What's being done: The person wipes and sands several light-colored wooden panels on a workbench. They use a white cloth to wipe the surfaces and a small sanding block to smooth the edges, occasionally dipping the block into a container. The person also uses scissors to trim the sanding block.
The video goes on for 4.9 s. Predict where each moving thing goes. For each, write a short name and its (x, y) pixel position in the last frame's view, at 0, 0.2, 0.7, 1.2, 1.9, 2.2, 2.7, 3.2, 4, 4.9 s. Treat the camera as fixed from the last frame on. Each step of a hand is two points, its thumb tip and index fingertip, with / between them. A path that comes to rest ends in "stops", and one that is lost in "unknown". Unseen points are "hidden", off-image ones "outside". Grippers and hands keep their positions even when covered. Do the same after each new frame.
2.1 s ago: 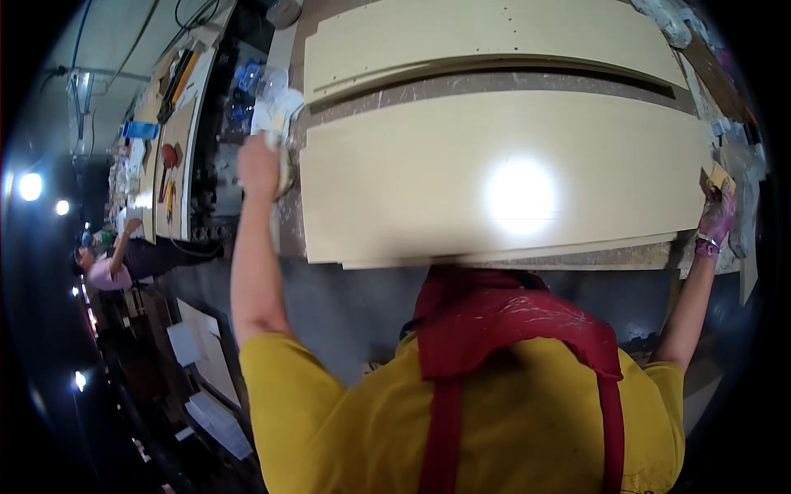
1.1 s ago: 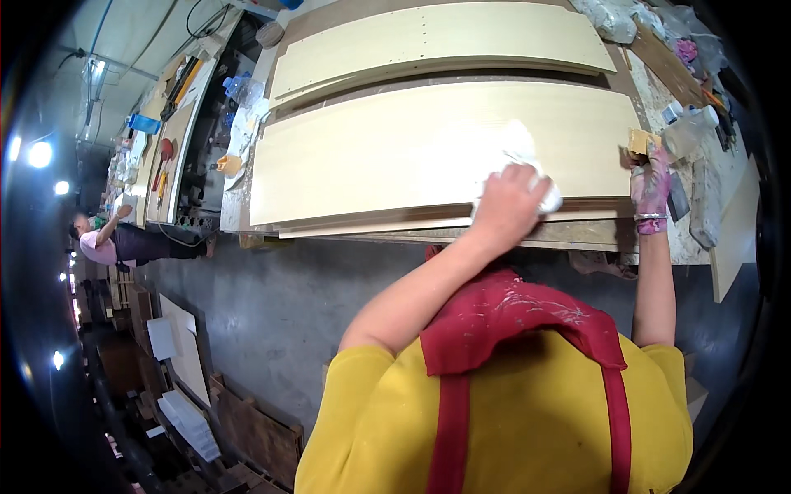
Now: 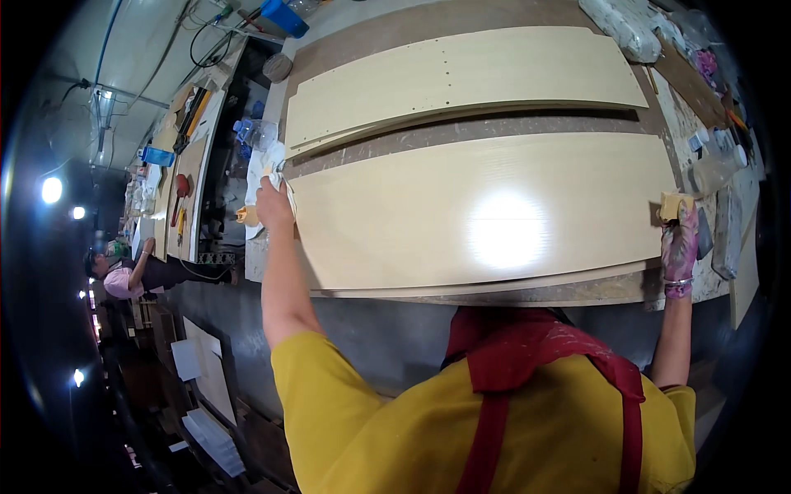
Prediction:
white cloth: (274, 168) (298, 200) (329, 178) (420, 183) (370, 171) (351, 202) (359, 192) (675, 220) (578, 69) (400, 273)
small tan sanding block: (674, 206) (677, 212) (672, 212) (667, 203) (660, 199) (656, 199) (671, 208) (693, 290) (691, 291) (702, 234)
light wooden panel: (482, 210) (482, 210) (482, 210) (482, 210) (482, 210) (482, 210) (482, 210) (482, 210) (482, 210) (472, 195)
left hand: (287, 183)/(266, 181) (304, 193)/(279, 177) (376, 188)/(357, 163) (416, 194)/(402, 168) (374, 196)/(355, 162) (358, 199)/(334, 184) (375, 219)/(352, 196) (650, 260)/(673, 237) (558, 38)/(550, 30) (466, 279)/(477, 252)
right hand: (686, 211)/(684, 195) (688, 212)/(685, 198) (683, 215)/(682, 199) (680, 207)/(678, 190) (671, 201)/(667, 183) (668, 201)/(666, 184) (687, 213)/(676, 194) (704, 296)/(701, 282) (701, 296)/(697, 281) (715, 244)/(705, 228)

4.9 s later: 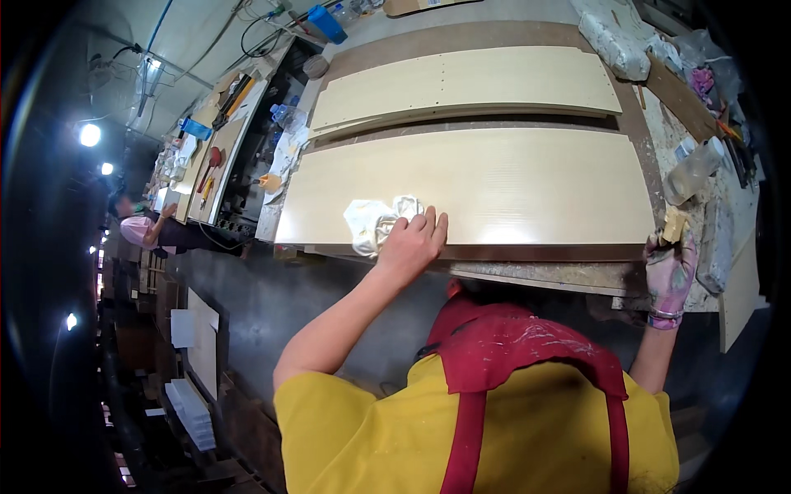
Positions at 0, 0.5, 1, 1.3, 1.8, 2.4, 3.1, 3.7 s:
white cloth: (374, 222) (329, 62) (423, 88) (331, 138) (529, 253) (606, 261) (579, 165) (493, 132)
small tan sanding block: (674, 224) (714, 253) (619, 189) (613, 192) (645, 189) (696, 241) (682, 183) (639, 124)
light wooden panel: (460, 188) (464, 129) (470, 182) stops
left hand: (431, 239)/(441, 215) (399, 100)/(402, 82) (446, 77)/(444, 72) (316, 102)/(324, 106) (534, 247)/(547, 235) (577, 255)/(598, 236) (559, 165)/(563, 146) (480, 145)/(481, 129)
right hand: (689, 233)/(676, 217) (722, 270)/(722, 243) (632, 193)/(631, 178) (630, 191)/(622, 179) (656, 199)/(644, 181) (705, 249)/(702, 233) (692, 180)/(688, 176) (638, 124)/(641, 115)

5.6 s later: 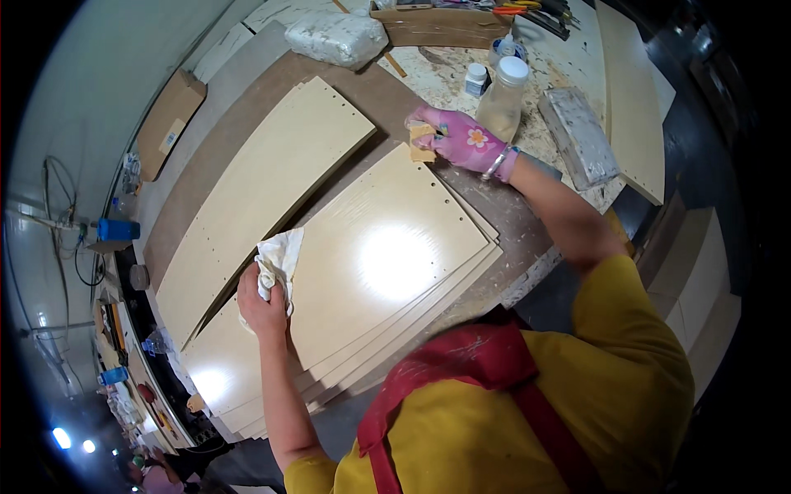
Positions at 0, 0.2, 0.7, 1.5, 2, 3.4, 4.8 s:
white cloth: (278, 262) (278, 259) (277, 258) (233, 295) (237, 308) (232, 307) (205, 370)
small tan sanding block: (421, 142) (411, 128) (481, 217) (443, 241) (541, 224) (415, 309) (272, 409)
left hand: (272, 282)/(258, 265) (272, 281)/(257, 263) (270, 278)/(255, 262) (227, 306)/(223, 295) (230, 323)/(223, 309) (227, 322)/(220, 308) (207, 377)/(198, 357)
right hand: (418, 140)/(411, 120) (410, 125)/(404, 107) (487, 224)/(473, 204) (455, 235)/(448, 209) (546, 225)/(559, 208) (414, 316)/(419, 297) (272, 413)/(269, 403)

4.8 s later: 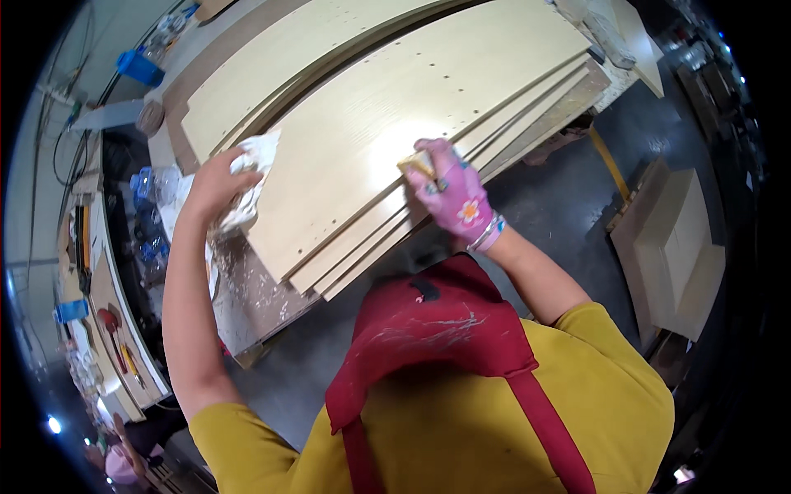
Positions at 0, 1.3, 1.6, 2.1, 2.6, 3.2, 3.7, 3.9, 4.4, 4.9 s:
white cloth: (251, 173) (335, 216) (330, 210) (389, 162) (338, 205) (337, 206) (377, 164) (361, 166) (335, 169) (329, 172)
small tan sanding block: (417, 164) (257, 295) (260, 293) (218, 194) (214, 164) (215, 169) (285, 88) (338, 54) (449, 5) outside
left hand: (256, 177)/(243, 156) (395, 157)/(380, 145) (398, 155)/(378, 142) (397, 162)/(384, 143) (400, 165)/(382, 148) (395, 166)/(385, 155) (379, 175)/(376, 151) (364, 178)/(358, 160) (336, 176)/(327, 169) (327, 181)/(321, 173)
right hand: (413, 175)/(420, 147) (267, 285)/(258, 286) (267, 281)/(260, 284) (224, 188)/(210, 200) (220, 170)/(219, 158) (225, 170)/(224, 159) (299, 96)/(298, 89) (350, 59)/(347, 53) outside outside

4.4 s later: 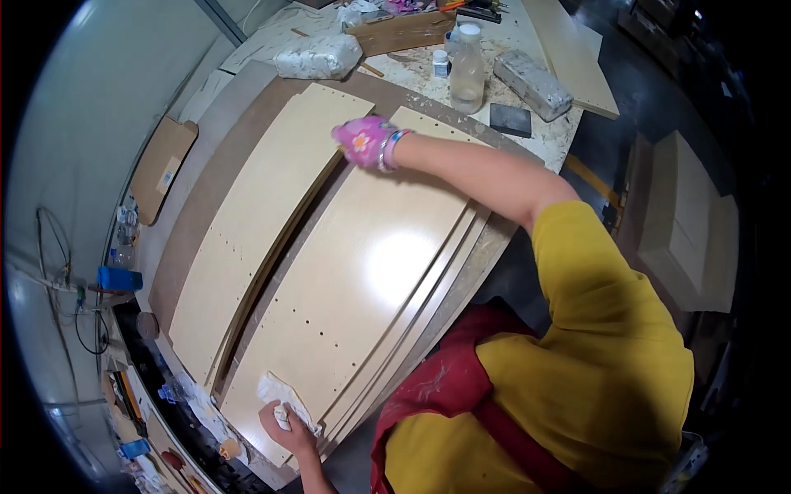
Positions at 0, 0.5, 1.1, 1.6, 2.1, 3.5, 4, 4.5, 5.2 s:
white cloth: (284, 403) (282, 404) (279, 406) (284, 390) (255, 324) (236, 418) (267, 437) (274, 381) (472, 146)
small tan sanding block: (313, 197) (392, 98) (383, 93) (377, 88) (410, 176) (425, 146) (395, 177) (479, 124) (560, 148)
left hand: (287, 408)/(279, 405) (283, 411)/(277, 408) (286, 411)/(277, 407) (283, 395)/(273, 388) (264, 324)/(250, 326) (241, 434)/(231, 436) (287, 434)/(270, 435) (281, 384)/(267, 385) (482, 170)/(486, 144)
right hand: (347, 148)/(349, 143) (391, 96)/(390, 88) (385, 99)/(386, 93) (371, 86)/(374, 81) (414, 159)/(404, 152) (429, 142)/(428, 125) (398, 166)/(393, 156) (490, 113)/(479, 107) (571, 140)/(556, 137)

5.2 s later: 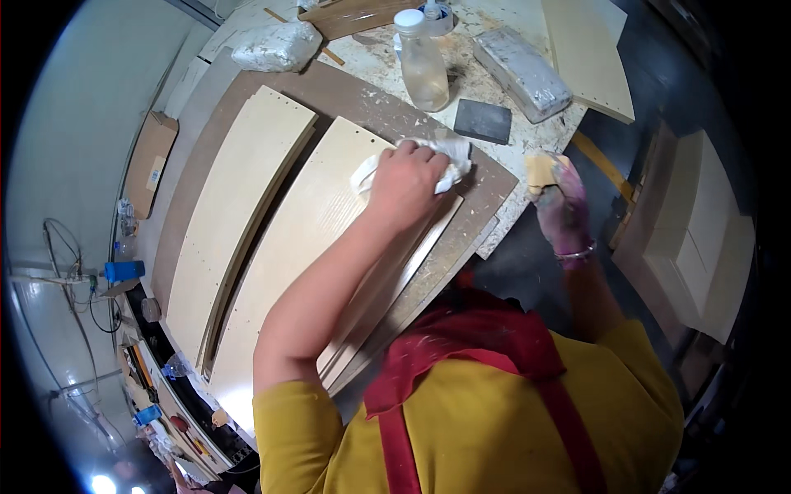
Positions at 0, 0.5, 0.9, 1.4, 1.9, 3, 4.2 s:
white cloth: (426, 162) (340, 126) (267, 180) (273, 405) (278, 409) (170, 353) (220, 259)
small tan sanding block: (543, 170) (543, 180) (519, 172) (429, 119) (431, 140) (390, 107) (372, 166)
light wooden panel: (290, 253) (290, 253) (290, 253) (290, 253) (274, 322) (229, 289) (281, 261)
left hand: (437, 190)/(445, 160) (357, 120)/(352, 111) (237, 166)/(255, 171) (298, 390)/(265, 379) (308, 369)/(274, 351) (186, 313)/(178, 307) (175, 240)/(192, 237)
right hand: (558, 164)/(540, 155) (553, 169)/(542, 166) (535, 164)/(519, 158) (439, 107)/(431, 96) (439, 125)/(427, 115) (412, 85)/(387, 79) (372, 156)/(372, 145)

